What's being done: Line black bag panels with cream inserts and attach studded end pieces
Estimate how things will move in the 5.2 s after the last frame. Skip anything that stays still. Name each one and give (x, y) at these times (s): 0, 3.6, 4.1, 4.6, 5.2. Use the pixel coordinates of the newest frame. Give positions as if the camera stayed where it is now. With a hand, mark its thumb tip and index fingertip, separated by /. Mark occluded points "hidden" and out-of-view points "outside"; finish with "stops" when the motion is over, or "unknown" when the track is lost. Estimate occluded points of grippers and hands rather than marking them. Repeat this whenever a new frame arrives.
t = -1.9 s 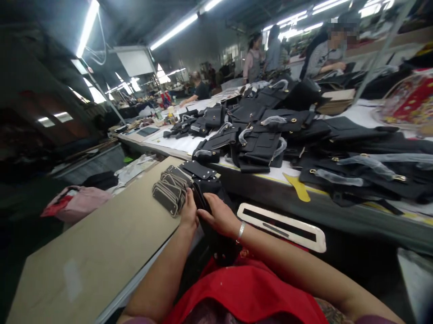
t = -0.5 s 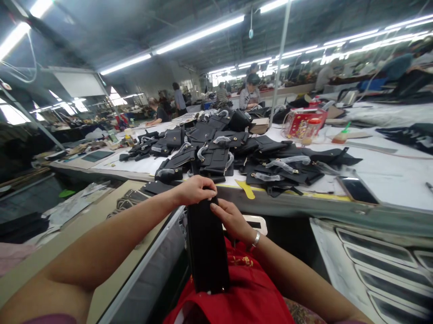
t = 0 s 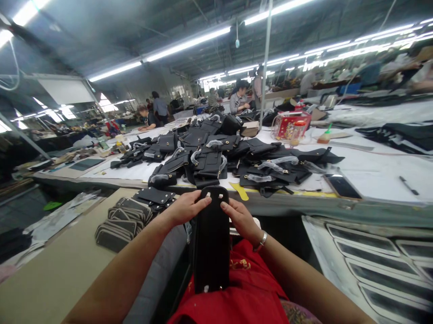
cream slotted oval form: (237, 226) (228, 228) stops
black bag body with handle: (256, 150) (256, 150) (255, 145) (254, 138) (264, 182)
left hand: (211, 200)/(210, 202) (211, 219)/(210, 216) unknown
right hand: (221, 203)/(216, 208) (310, 186)/(310, 182) (262, 147)/(260, 147) (259, 124)/(263, 125) (262, 159)/(268, 160)

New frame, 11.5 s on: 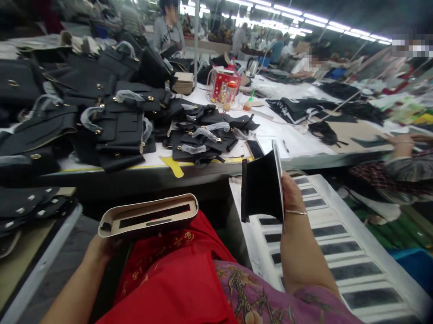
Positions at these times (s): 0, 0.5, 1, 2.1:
cream slotted oval form: (150, 216) (128, 227) (128, 227) hidden
black bag body with handle: (149, 227) (128, 239) (128, 239) (140, 229)
black lining insert with white-edged base: (247, 204) (144, 164) (125, 175) (138, 215)
left hand: (125, 216)/(128, 216) (134, 199)/(90, 148) (100, 193)/(113, 178) (118, 221)/(108, 204)

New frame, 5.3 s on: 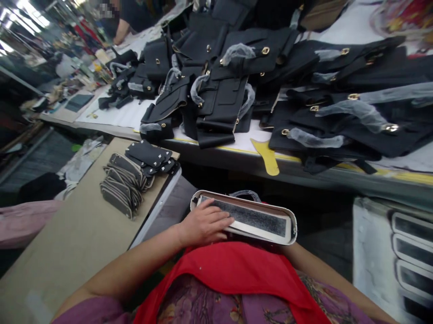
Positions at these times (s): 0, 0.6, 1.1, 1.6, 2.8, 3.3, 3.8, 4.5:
black bag body with handle: (244, 227) (236, 221) (236, 219) (238, 223) (237, 225) (237, 224) (237, 218) (233, 217)
black lining insert with white-edged base: (245, 220) (236, 217) (237, 214) (239, 214) (237, 216) (238, 215) (237, 213) (233, 214)
left hand: (221, 232)/(228, 218) (200, 201)/(193, 208) (199, 201)/(193, 207) (194, 197)/(193, 206) (195, 193)/(191, 210) (196, 201)/(192, 209) (199, 201)/(191, 206) (258, 250)/(274, 233)

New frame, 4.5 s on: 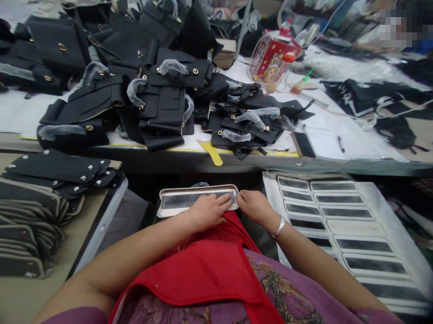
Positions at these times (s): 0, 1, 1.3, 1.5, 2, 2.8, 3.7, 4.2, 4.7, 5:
left hand: (225, 220)/(231, 202) (226, 223)/(231, 203) (227, 222)/(232, 202) (226, 222)/(231, 202) (229, 224)/(232, 204) (165, 202)/(157, 205) (204, 194)/(210, 192) (200, 198)/(209, 193) (190, 199)/(200, 195) (167, 200)/(179, 196)
right hand: (236, 195)/(241, 204) (234, 194)/(243, 202) (235, 194)/(241, 203) (234, 192)/(240, 202) (231, 195)/(240, 200) (228, 196)/(239, 202) (228, 191)/(223, 192) (224, 190)/(227, 192) (204, 193)/(209, 190) (184, 195)/(188, 191)

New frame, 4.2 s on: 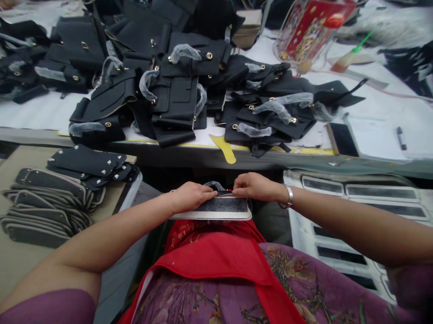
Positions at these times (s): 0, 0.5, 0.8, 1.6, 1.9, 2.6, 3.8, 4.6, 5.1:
black bag body with handle: (211, 207) (208, 205) (206, 205) (204, 213) (205, 215) (206, 208) (208, 199) (203, 198) (210, 209)
black lining insert with white-edged base: (211, 207) (208, 205) (206, 205) (204, 208) (205, 208) (207, 204) (208, 195) (203, 195) (210, 204)
left hand: (207, 199)/(218, 195) (197, 200)/(208, 196) (175, 199)/(187, 196) (216, 227)/(218, 218) (217, 220)/(216, 220) (216, 213)/(215, 215) (184, 204)/(183, 203) (170, 202)/(169, 204) (173, 213)/(191, 194)
right hand: (234, 193)/(237, 196) (212, 195)/(217, 191) (191, 195)/(195, 192) (236, 228)/(234, 220) (235, 221)/(236, 221) (237, 214)/(236, 228) (201, 204)/(195, 213) (175, 203)/(169, 213) (190, 192)/(190, 201)

